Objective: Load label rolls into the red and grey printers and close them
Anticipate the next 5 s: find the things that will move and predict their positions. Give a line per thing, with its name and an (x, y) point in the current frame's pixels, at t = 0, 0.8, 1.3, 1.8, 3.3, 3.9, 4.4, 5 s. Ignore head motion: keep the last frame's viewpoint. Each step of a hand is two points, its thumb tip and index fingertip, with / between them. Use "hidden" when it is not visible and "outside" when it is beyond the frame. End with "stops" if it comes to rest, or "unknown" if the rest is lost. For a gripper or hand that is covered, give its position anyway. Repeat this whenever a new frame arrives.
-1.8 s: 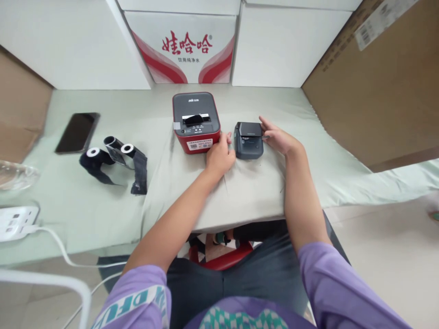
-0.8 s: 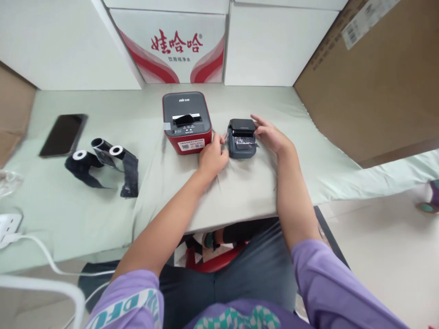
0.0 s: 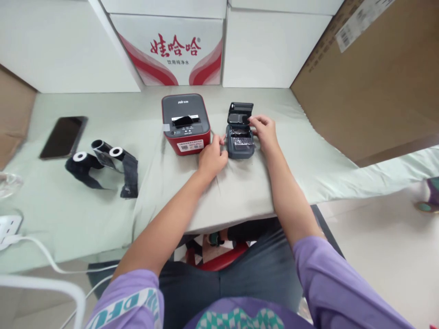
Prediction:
black label roll: (240, 134) (240, 135) (239, 120) (121, 112) (138, 144) stops
black label roll: (118, 157) (118, 157) (118, 157) (118, 157) (225, 109) (268, 105) (269, 106) (256, 109)
right hand: (248, 116)/(249, 122) (241, 138)/(241, 133) (243, 125)/(244, 117) (122, 123)/(116, 102) (223, 116)/(229, 108) (276, 94)/(268, 100) (266, 103)/(268, 106) (252, 109)/(257, 111)

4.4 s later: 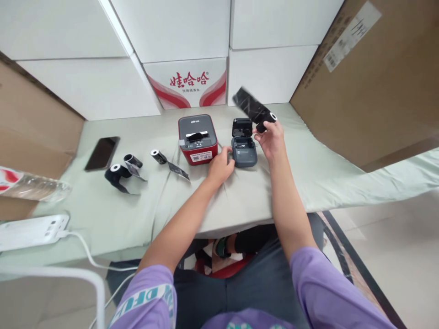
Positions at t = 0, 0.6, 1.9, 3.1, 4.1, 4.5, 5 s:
black label roll: (267, 121) (256, 123) (243, 147) hidden hidden hidden hidden
left hand: (230, 160)/(232, 151) (230, 161)/(232, 151) (230, 160)/(232, 150) (228, 159)/(238, 145) (224, 202)/(219, 185) (220, 208)/(219, 191) (219, 208)/(218, 193)
right hand: (263, 119)/(266, 121) (252, 124)/(257, 125) (268, 114)/(257, 130) (246, 143)/(245, 127) (255, 137)/(254, 135) (254, 138)/(252, 136) (259, 155)/(257, 148)

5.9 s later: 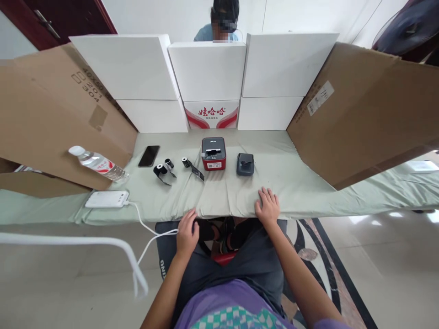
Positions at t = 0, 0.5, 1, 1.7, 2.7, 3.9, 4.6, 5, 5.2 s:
left hand: (196, 222)/(200, 213) (165, 227)/(168, 219) (164, 218)/(163, 225) (235, 163)/(239, 161) (234, 168)/(237, 164) stops
right hand: (258, 201)/(258, 192) (259, 201)/(259, 192) (258, 202)/(259, 193) (260, 159)/(258, 158) (252, 162)/(250, 159) (252, 166)/(252, 172) stops

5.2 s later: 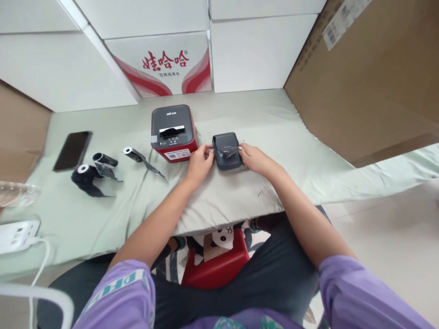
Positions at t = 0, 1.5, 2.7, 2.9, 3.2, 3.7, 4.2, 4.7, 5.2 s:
black label roll: hidden hidden hidden hidden (224, 143) (224, 143) (227, 145) (233, 105) (95, 161)
right hand: (238, 147)/(240, 155) (238, 147)/(241, 154) (236, 144)/(235, 147) (240, 146)/(231, 140) (235, 137)/(233, 132) (228, 137)/(221, 138) (228, 145)/(225, 142) (234, 110)/(232, 108) (120, 162)/(93, 154)

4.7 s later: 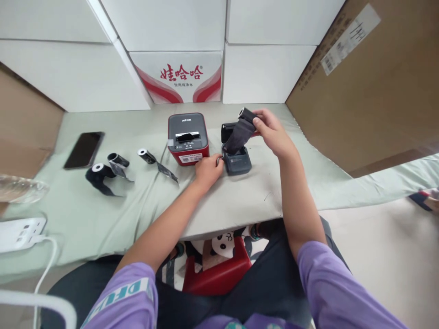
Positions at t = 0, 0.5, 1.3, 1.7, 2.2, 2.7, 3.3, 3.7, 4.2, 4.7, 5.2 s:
black label roll: (147, 156) hidden hidden (200, 141) (243, 131) (242, 137) (235, 146) (232, 150) hidden hidden hidden
black label roll: (248, 116) (125, 160) (133, 178) stops
right hand: (248, 120)/(245, 118) (145, 162)/(121, 153) (140, 158)/(134, 158) (204, 142)/(203, 131) (247, 131)/(244, 139) (244, 136)/(246, 134) (239, 146)/(234, 141) (236, 142)/(238, 128) (240, 146)/(239, 139) (239, 149)/(237, 140) (240, 153)/(236, 140)

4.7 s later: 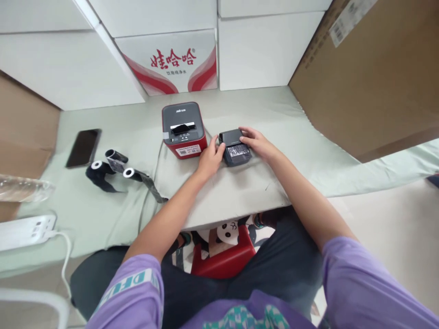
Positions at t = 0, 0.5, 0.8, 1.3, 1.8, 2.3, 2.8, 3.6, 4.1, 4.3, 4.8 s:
small grey printer: (235, 147) (234, 148) (234, 148) (234, 148) (233, 138) stops
left hand: (223, 144)/(219, 135) (224, 145)/(222, 136) (225, 144)/(221, 135) (197, 169)/(198, 158) (185, 154)/(166, 133) (183, 156)/(169, 134) (175, 156)/(164, 131) (183, 155)/(170, 132) stops
right hand: (239, 139)/(236, 129) (240, 143)/(235, 130) (240, 143)/(235, 130) (241, 156)/(237, 134) (226, 155)/(248, 122) (227, 156)/(241, 126) stops

